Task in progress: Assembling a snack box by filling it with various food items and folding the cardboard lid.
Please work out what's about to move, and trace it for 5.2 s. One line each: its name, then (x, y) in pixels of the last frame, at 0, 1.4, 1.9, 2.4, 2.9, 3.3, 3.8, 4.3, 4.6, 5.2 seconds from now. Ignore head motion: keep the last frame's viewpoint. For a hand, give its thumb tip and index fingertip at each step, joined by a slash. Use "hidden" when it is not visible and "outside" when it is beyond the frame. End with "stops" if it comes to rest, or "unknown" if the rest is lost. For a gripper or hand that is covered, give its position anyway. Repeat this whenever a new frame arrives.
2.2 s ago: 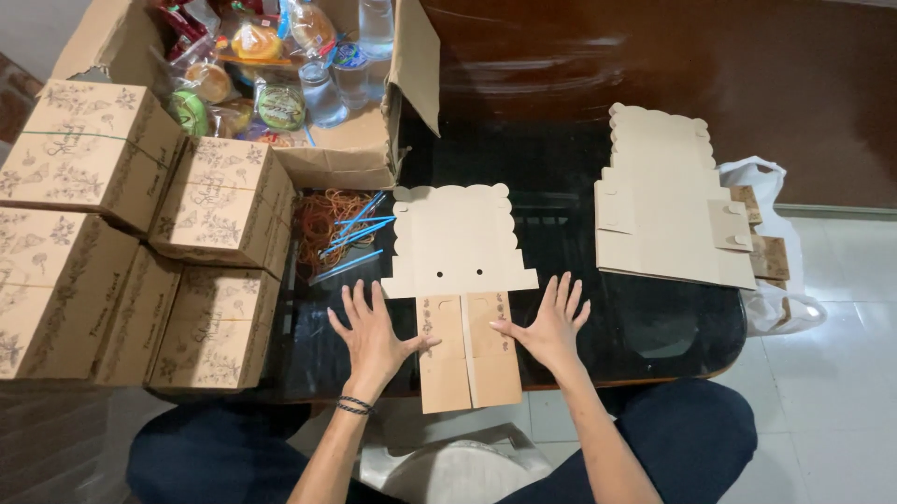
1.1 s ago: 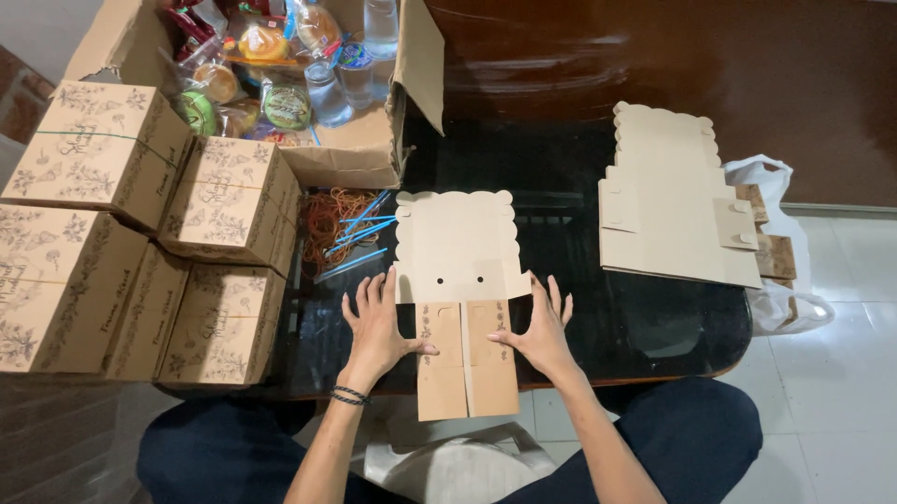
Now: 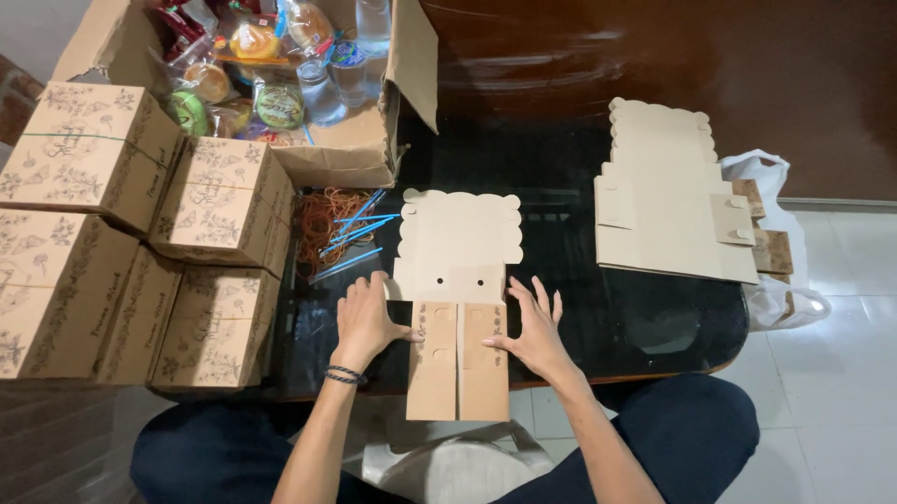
brown cardboard snack box blank with scalloped lid: (460, 301) (457, 304) (456, 304) (457, 305) (456, 306) (457, 297) (458, 307) (460, 323) stops
left hand: (415, 345)/(384, 281) (426, 345)/(414, 291) (434, 356)/(414, 271) (434, 354)/(415, 278) (430, 350)/(418, 312) (427, 337)/(420, 305) (425, 321)/(420, 317) (421, 309)/(400, 281) (437, 308)/(381, 270) (438, 307)/(404, 270)
right hand: (479, 343)/(507, 294) (477, 343)/(504, 291) (478, 348)/(503, 278) (479, 349)/(494, 282) (481, 343)/(498, 303) (484, 331)/(498, 299) (487, 326)/(499, 312) (490, 306)/(502, 299) (492, 300)/(533, 268) (490, 305)/(517, 271)

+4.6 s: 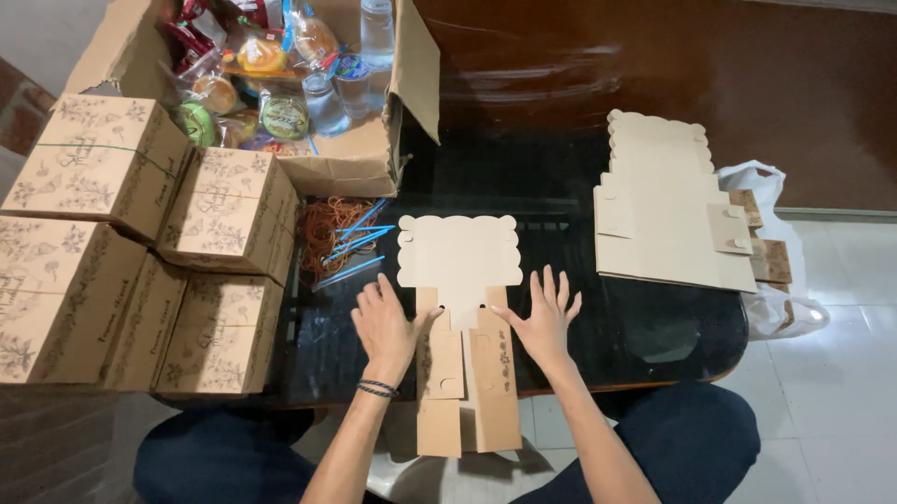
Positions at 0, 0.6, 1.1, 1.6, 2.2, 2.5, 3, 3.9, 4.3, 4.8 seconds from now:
brown cardboard snack box blank with scalloped lid: (462, 329) (463, 331) (462, 331) (463, 322) (464, 290) stops
left hand: (438, 314)/(383, 277) (439, 314)/(406, 277) (438, 313)/(424, 283) (429, 304)/(426, 243) (414, 248)/(429, 205) (414, 240)/(429, 195) (441, 267)/(434, 239) (430, 378)/(432, 353) (460, 395)/(463, 370) (463, 395)/(474, 357)
right hand: (493, 307)/(533, 275) (491, 312)/(518, 278) (491, 313)/(498, 284) (488, 310)/(490, 247) (489, 281)/(489, 212) (489, 270)/(489, 203) (490, 266)/(490, 241) (470, 380)/(486, 329) (462, 393)/(465, 365) (458, 385)/(457, 346)

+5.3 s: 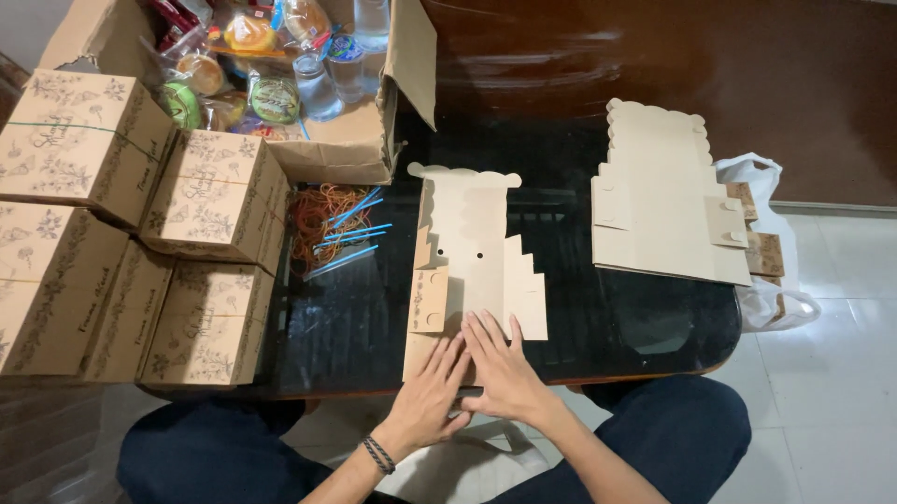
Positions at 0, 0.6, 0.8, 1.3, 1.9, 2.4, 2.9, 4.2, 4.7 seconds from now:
left hand: (472, 411)/(473, 348) (438, 410)/(449, 333) (410, 390)/(440, 335) (413, 361)/(428, 340) (420, 316)/(414, 325) (415, 322)/(416, 308) (415, 334)/(421, 309) (421, 338)/(420, 309) (424, 339)/(419, 307)
right hand: (456, 399)/(462, 324) (478, 400)/(475, 315) (481, 400)/(467, 321) (495, 356)/(479, 338) (486, 319)/(505, 332) (487, 316)/(502, 298) (476, 319)/(482, 296) (460, 353)/(483, 304) (466, 348)/(482, 301)

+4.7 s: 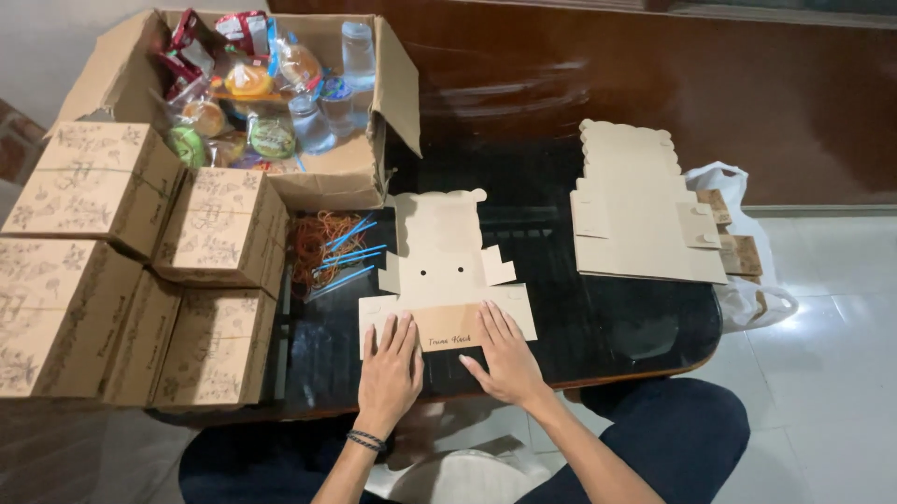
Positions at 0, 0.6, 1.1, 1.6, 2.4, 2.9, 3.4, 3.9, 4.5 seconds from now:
brown cardboard snack box blank with scalloped lid: (443, 283) (442, 283) (442, 283) (442, 283) (441, 280) (442, 280) (441, 276) (445, 278) (451, 329)
left hand: (421, 351)/(414, 321) (419, 352)/(414, 322) (420, 353)/(413, 322) (420, 352)/(414, 322) (420, 348)/(414, 319) (420, 349)/(414, 321) (420, 347)/(414, 321) (425, 351)/(417, 322) (424, 343)/(366, 300)
right hand: (461, 358)/(474, 312) (462, 356)/(475, 310) (461, 356)/(473, 312) (462, 357)/(474, 312) (469, 228)/(489, 214) (469, 226)/(483, 218) (483, 223)/(484, 230) (490, 241)/(481, 222) (482, 342)/(495, 330)

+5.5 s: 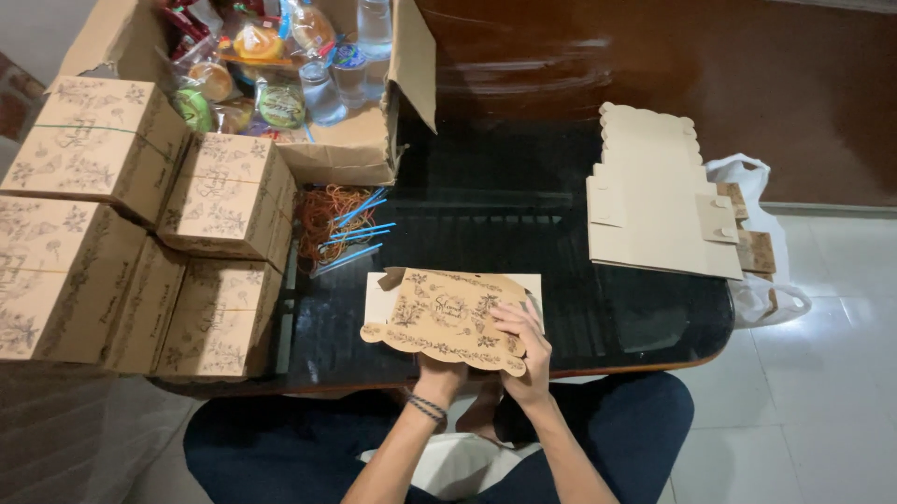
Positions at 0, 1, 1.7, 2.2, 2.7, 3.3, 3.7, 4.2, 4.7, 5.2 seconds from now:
left hand: (411, 344)/(381, 303) (458, 339)/(438, 296) (464, 369)/(461, 325) (462, 369)/(453, 321) (465, 369)/(460, 323) (455, 361)/(455, 328) (458, 369)/(459, 329) (456, 366)/(458, 328) (450, 362)/(451, 328) (459, 356)/(450, 314)
right hand: (480, 348)/(493, 330) (513, 351)/(500, 343) (494, 404)/(490, 356) (482, 312)/(498, 301) (479, 304)/(515, 272) (428, 310)/(449, 277) (395, 306)/(416, 273) (386, 308)/(400, 277) (418, 412)/(424, 329) (530, 324)/(510, 305)

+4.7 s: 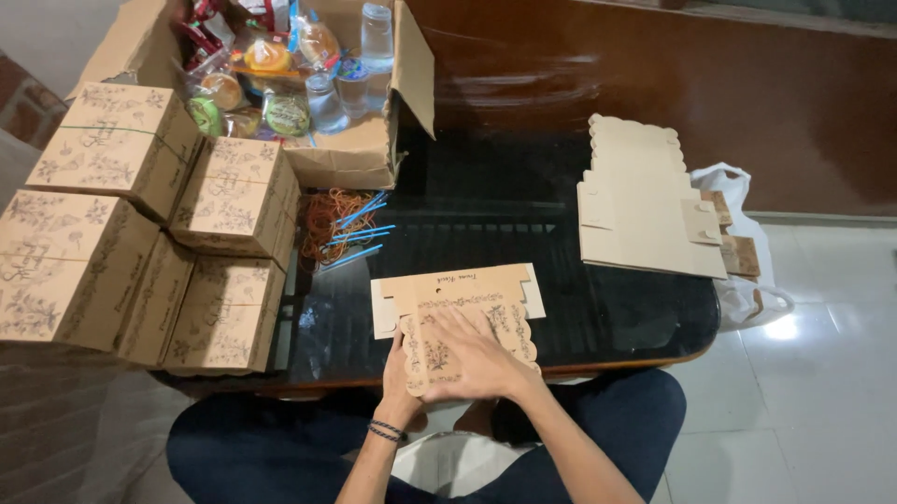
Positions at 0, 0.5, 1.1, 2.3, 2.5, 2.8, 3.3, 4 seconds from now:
brown cardboard snack box blank with scalloped lid: (461, 322) (456, 303) (454, 266) (451, 279) (449, 279) (451, 280) (453, 287) (456, 303)
left hand: (447, 358)/(448, 325) (456, 349)/(448, 309) (456, 350)/(440, 312) (459, 350)/(438, 309) (460, 348)/(439, 308) (465, 345)/(434, 305) (467, 346)/(439, 314) (474, 343)/(463, 312)
right hand: (418, 398)/(423, 323) (524, 317)/(504, 299) (506, 216)/(501, 213) (491, 254)/(484, 240) (494, 258)/(482, 242) (475, 302)/(466, 289) (477, 314)/(469, 306) (492, 338)/(477, 329)

